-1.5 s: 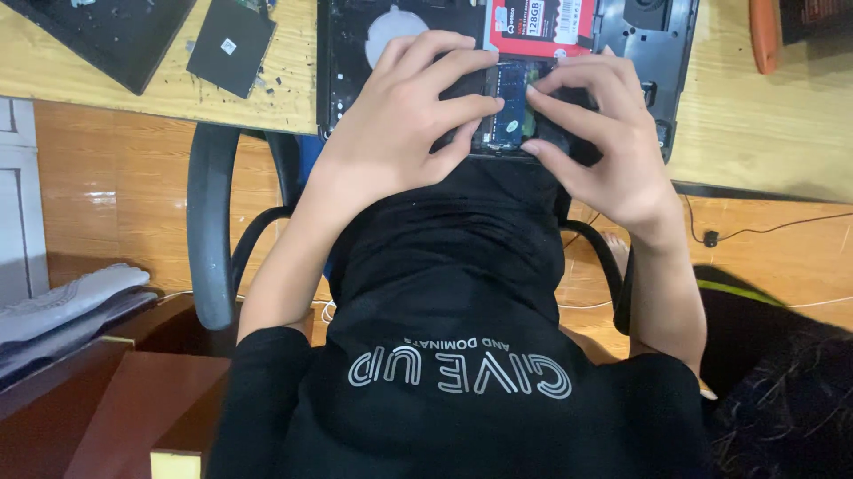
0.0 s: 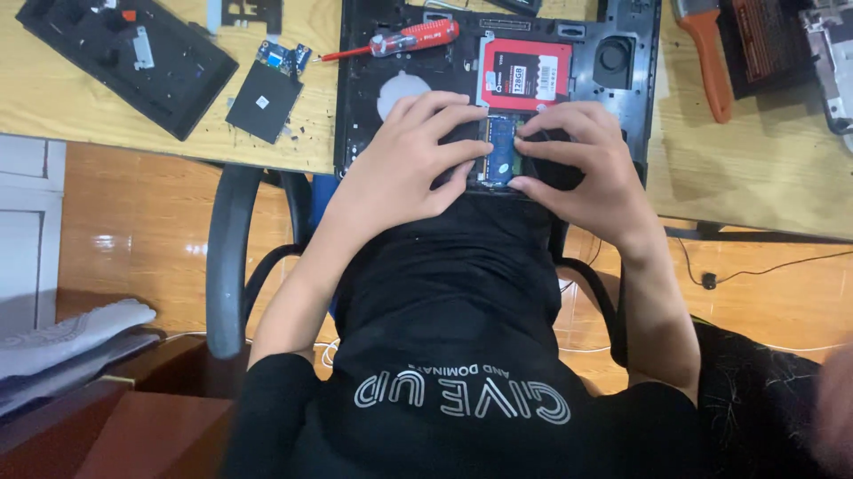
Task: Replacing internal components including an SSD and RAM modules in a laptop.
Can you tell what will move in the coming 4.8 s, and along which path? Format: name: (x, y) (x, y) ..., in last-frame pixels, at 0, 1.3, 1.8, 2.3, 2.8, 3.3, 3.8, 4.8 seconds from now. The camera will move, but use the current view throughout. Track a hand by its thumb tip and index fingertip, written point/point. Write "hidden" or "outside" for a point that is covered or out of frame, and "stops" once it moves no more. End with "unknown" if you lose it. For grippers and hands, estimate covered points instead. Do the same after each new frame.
blue RAM module: (500, 150) (497, 149) (496, 145) (500, 144) (500, 136) (501, 132) (500, 135) (502, 141)
left hand: (462, 171)/(482, 149) (455, 154)/(475, 125) (453, 152)/(478, 118) (457, 152)/(481, 116) (458, 146)/(482, 110) (460, 144)/(484, 108) (459, 146)/(481, 111) (458, 149)/(495, 115)
right hand: (515, 185)/(519, 148) (515, 185)/(515, 147) (516, 182)/(514, 146) (521, 185)/(515, 144) (517, 171)/(518, 136) (516, 168)/(519, 132) (515, 178)/(520, 135) (515, 180)/(518, 125)

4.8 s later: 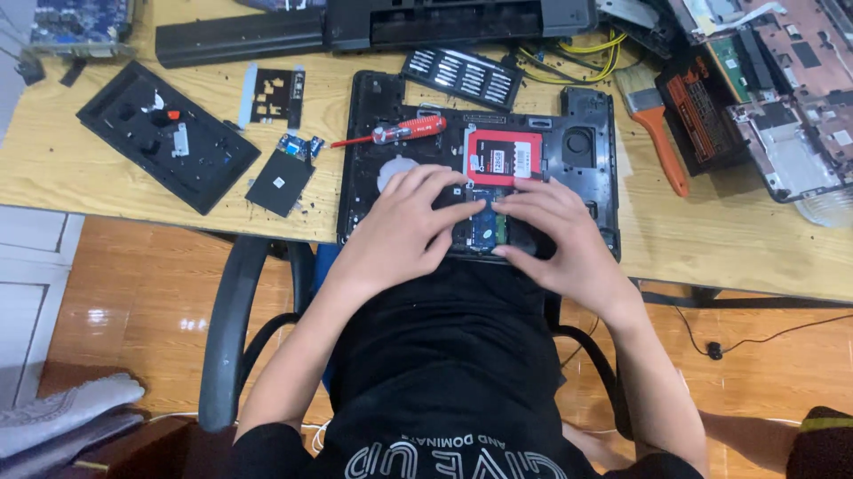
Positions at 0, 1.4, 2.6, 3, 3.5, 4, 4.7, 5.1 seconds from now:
black plate with small blue circuit board: (284, 176) (284, 176) (284, 176) (284, 176) (284, 176) (279, 197) (268, 182) (298, 173)
blue RAM module: (484, 224) (480, 227) (478, 217) hidden hidden hidden hidden (452, 240)
left hand: (446, 230)/(477, 203) (459, 241)/(482, 196) (457, 244)/(471, 216) (429, 226)/(432, 195) (271, 228)/(245, 203) (284, 236)/(247, 207) (260, 222)/(238, 192) (286, 215)/(258, 172)
right hand: (498, 257)/(497, 211) (487, 275)/(496, 209) (502, 216)/(505, 205) (444, 214)/(428, 184) (321, 201)/(306, 184) (295, 194)/(272, 169) (297, 173)/(252, 130) (327, 168)/(295, 128)

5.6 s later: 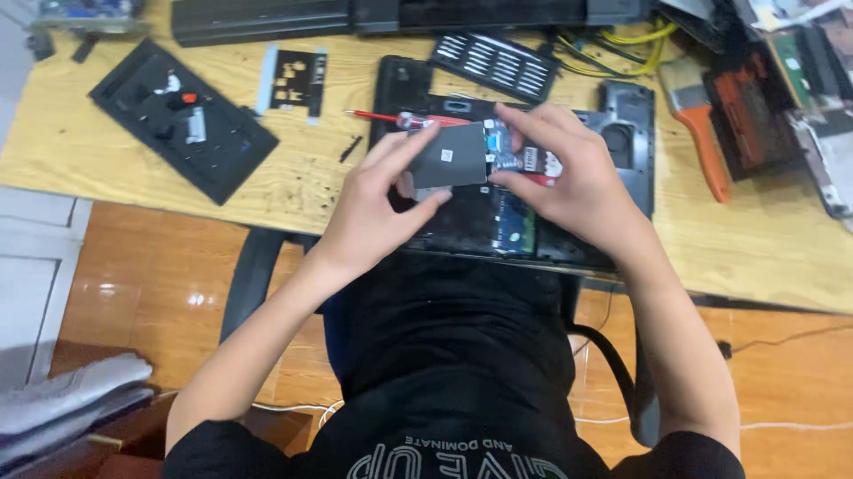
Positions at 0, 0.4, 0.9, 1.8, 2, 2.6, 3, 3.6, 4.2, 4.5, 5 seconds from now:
open black laptop chassis: (510, 176) (510, 176) (510, 176) (510, 176) (510, 176) (510, 176) (510, 176) (514, 196) (621, 143) (564, 60) (551, 121)
black plate with small blue circuit board: (462, 154) (522, 181) (511, 180) (530, 146) (526, 157) (495, 217) (460, 218) (416, 291) (435, 178) (451, 114) (474, 27)
red-handled screwdriver: (413, 121) (452, 120) (422, 132) (511, 72) (507, 65) (503, 38) stops
left hand: (439, 193)/(435, 125) (455, 145)/(457, 93) (421, 150)/(413, 126) (487, 116)/(499, 85) (478, 173)/(525, 109) (473, 243)/(491, 179) (457, 252)/(467, 176) (399, 256)/(429, 232) (438, 133)/(450, 115) unknown
right hand: (500, 182)/(494, 109) (553, 213)/(567, 157) (539, 211)/(553, 156) (561, 169)/(573, 115) (557, 185)/(567, 128) (529, 251)/(540, 178) (552, 264)/(581, 198) (592, 291)/(609, 257) (750, 152)/(850, 156) (757, 33)/outside (665, 79)/(698, 57)

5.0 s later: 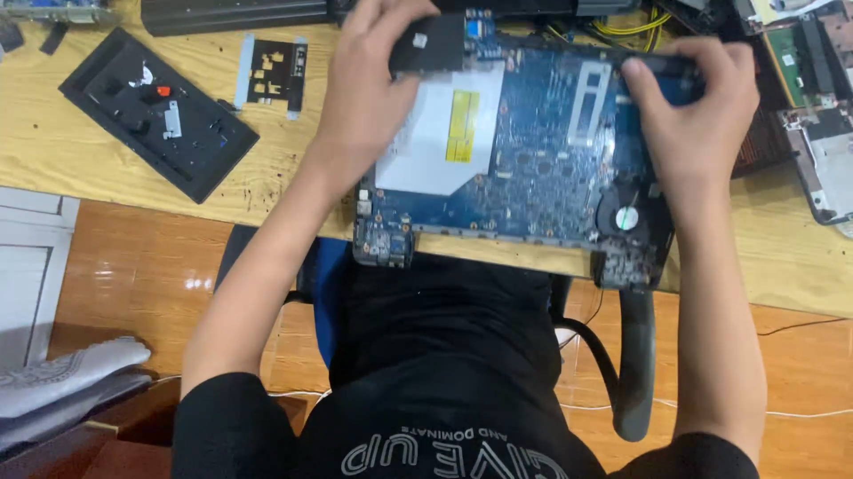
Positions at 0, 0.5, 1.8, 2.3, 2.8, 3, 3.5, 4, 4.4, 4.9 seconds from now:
open black laptop chassis: (520, 144) (491, 200) (493, 174) stops
black plate with small blue circuit board: (444, 43) (430, 120) (444, 168) (447, 171) (440, 174) (441, 175) (432, 127) (431, 111) (352, 136) (263, 142)
red-handled screwdriver: (439, 107) (439, 107) (458, 50) (592, 145) (618, 134) (624, 139) (587, 149) (548, 165) (509, 178) (519, 203)
left hand: (404, 69)/(424, 11) (402, 135)/(418, 96) (444, 202)/(462, 135) (448, 201)/(454, 151) (440, 203)/(447, 152) (445, 198)/(454, 131) (453, 158)/(441, 95) (423, 116)/(421, 98) (350, 143)/(348, 115) (252, 147)/(246, 125)
right hand: (639, 90)/(671, 67) (561, 154)/(598, 127) (470, 60)/(476, 33) (595, 155)/(604, 146) (613, 145)/(622, 136) (618, 124)/(629, 116) (610, 146)/(606, 137) (556, 167)/(561, 147) (515, 186)/(518, 167) (344, 181)/(332, 163)

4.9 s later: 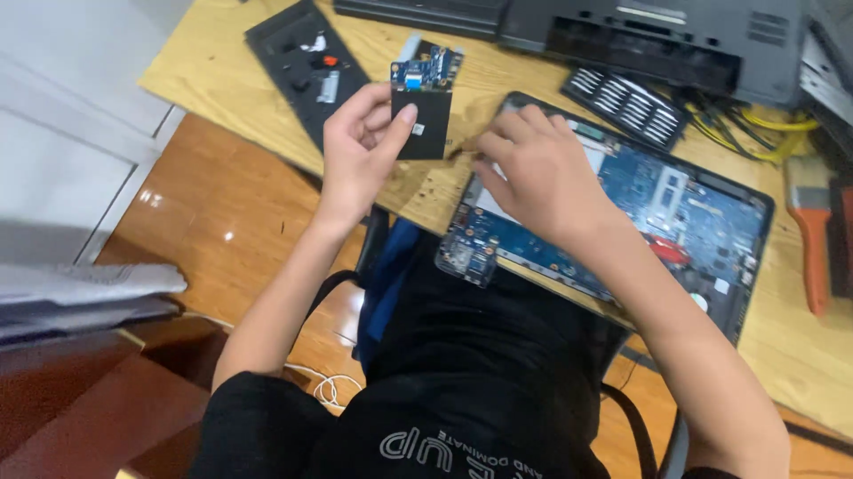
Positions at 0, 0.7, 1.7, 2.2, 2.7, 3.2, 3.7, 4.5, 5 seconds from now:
black plate with small blue circuit board: (421, 112) (379, 133) (434, 152) (595, 201) (620, 180) (649, 155) (807, 185) (755, 205) (732, 215)
left hand: (412, 113)/(413, 91) (373, 119)/(368, 106) (435, 148)/(436, 126) (597, 184)/(601, 174) (615, 176)/(656, 145) (641, 144)/(656, 120) (765, 172)/(778, 134) (717, 185)/(731, 173) (669, 223)/(718, 189)
right hand: (479, 171)/(476, 152) (439, 203)/(440, 193) (462, 183)/(461, 171) (666, 205)/(668, 201) (659, 219)/(661, 209) (718, 213)/(709, 201) (813, 211)/(821, 194) (773, 227)/(802, 222) (731, 247)/(760, 229)

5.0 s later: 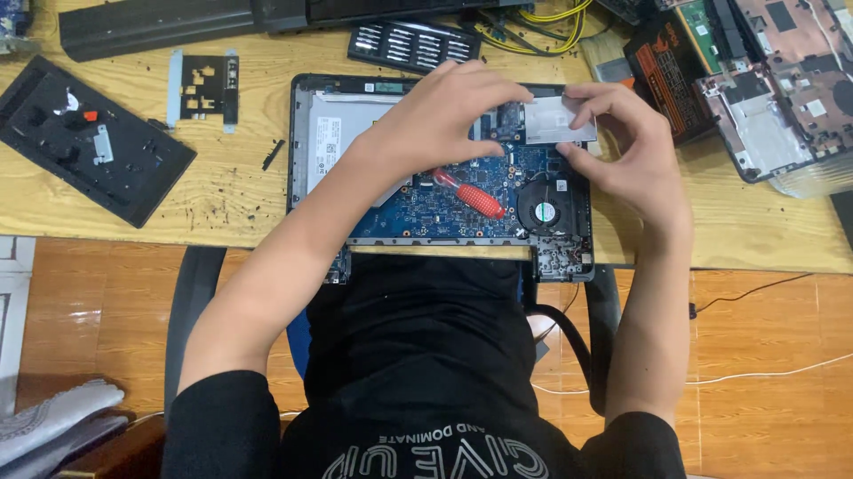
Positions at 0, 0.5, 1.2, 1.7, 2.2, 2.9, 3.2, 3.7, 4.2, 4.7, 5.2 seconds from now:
left hand: (499, 151)/(522, 101) (502, 150)/(528, 80) (488, 143)/(509, 99) (505, 150)/(505, 97) (504, 147)/(500, 105) (515, 73)/(498, 89) (505, 77)/(496, 85) (488, 127)/(512, 93) (490, 123)/(503, 100) (505, 148)/(504, 106) (504, 148)/(500, 106)
right hand: (562, 150)/(575, 123) (557, 149)/(568, 127) (558, 148)/(562, 117) (555, 144)/(564, 116) (556, 151)/(562, 111) (553, 141)/(571, 96) (550, 154)/(567, 110) (552, 153)/(564, 118) stops

